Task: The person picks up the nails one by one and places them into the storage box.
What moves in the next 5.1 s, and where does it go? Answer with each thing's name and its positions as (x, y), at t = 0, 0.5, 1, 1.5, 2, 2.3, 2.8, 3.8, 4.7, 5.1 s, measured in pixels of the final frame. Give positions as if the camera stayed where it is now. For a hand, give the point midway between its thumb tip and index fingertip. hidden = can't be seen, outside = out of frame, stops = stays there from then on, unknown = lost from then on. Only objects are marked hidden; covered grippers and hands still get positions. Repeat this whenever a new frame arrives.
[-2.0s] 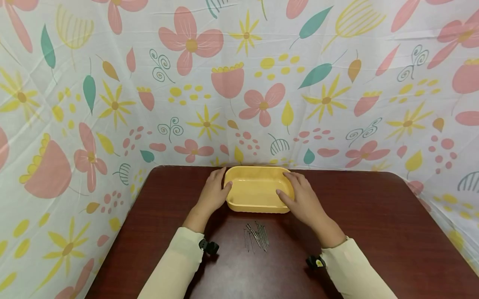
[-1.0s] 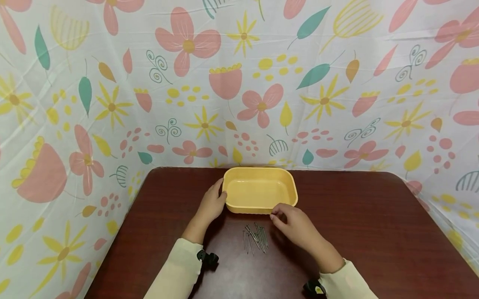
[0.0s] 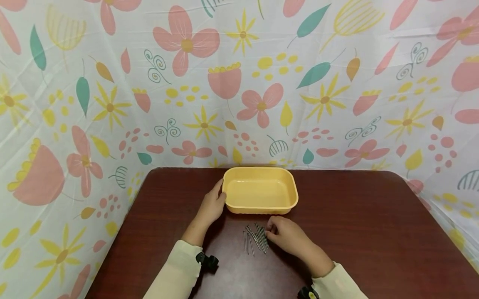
metal nail: (266, 237) (266, 237) (266, 237) (268, 235) (270, 235) (270, 233) (271, 221) (264, 193) (260, 193) (259, 194)
right hand: (275, 233) (275, 235) (277, 235) (281, 238) (281, 237) (280, 232) (278, 217) (273, 193) (269, 193) (269, 193)

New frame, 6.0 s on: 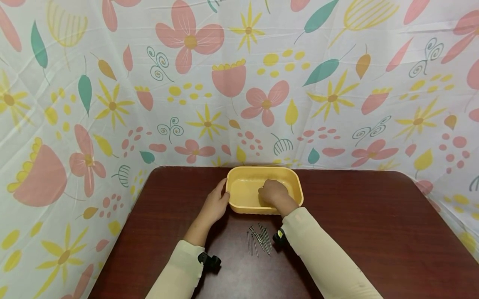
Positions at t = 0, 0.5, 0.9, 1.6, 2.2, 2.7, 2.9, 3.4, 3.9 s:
right hand: (272, 193) (273, 185) (265, 178) (263, 190) (262, 213) (273, 229) (276, 232) (279, 235) (278, 236)

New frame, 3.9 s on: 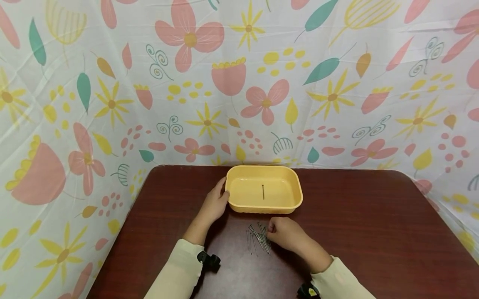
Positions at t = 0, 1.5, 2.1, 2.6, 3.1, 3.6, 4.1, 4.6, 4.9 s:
metal nail: (266, 235) (271, 233) (273, 223) (271, 211) (272, 198) (271, 194) (271, 193) stops
right hand: (278, 235) (278, 231) (279, 220) (279, 209) (281, 198) (280, 195) stops

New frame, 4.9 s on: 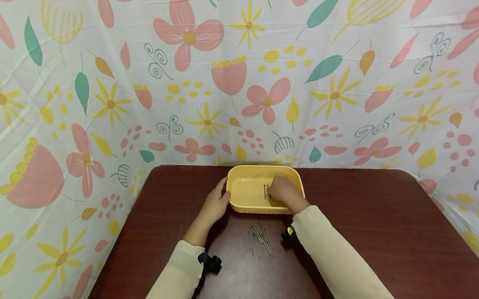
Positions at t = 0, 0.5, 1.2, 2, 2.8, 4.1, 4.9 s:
right hand: (280, 192) (280, 191) (277, 190) (280, 183) (276, 212) (280, 240) (281, 239)

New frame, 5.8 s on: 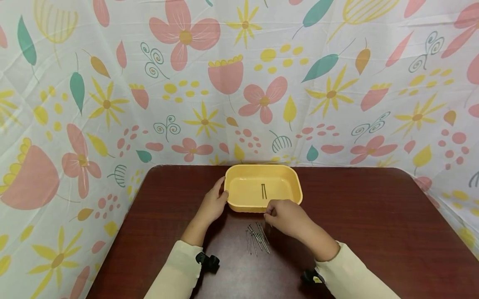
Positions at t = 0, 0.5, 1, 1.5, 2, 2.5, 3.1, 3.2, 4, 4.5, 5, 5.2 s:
metal nail: (267, 218) (270, 194) (270, 189) stops
right hand: (275, 216) (279, 195) (280, 191) stops

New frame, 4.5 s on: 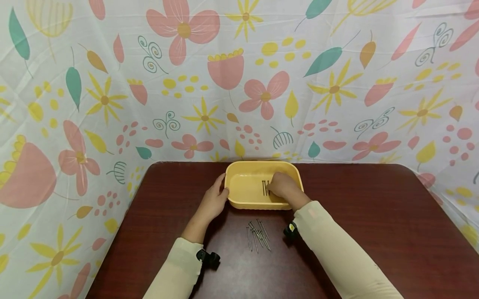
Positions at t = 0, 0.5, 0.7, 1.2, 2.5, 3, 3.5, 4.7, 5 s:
right hand: (280, 188) (280, 188) (280, 189) (278, 182) (274, 224) (276, 233) (275, 235) stops

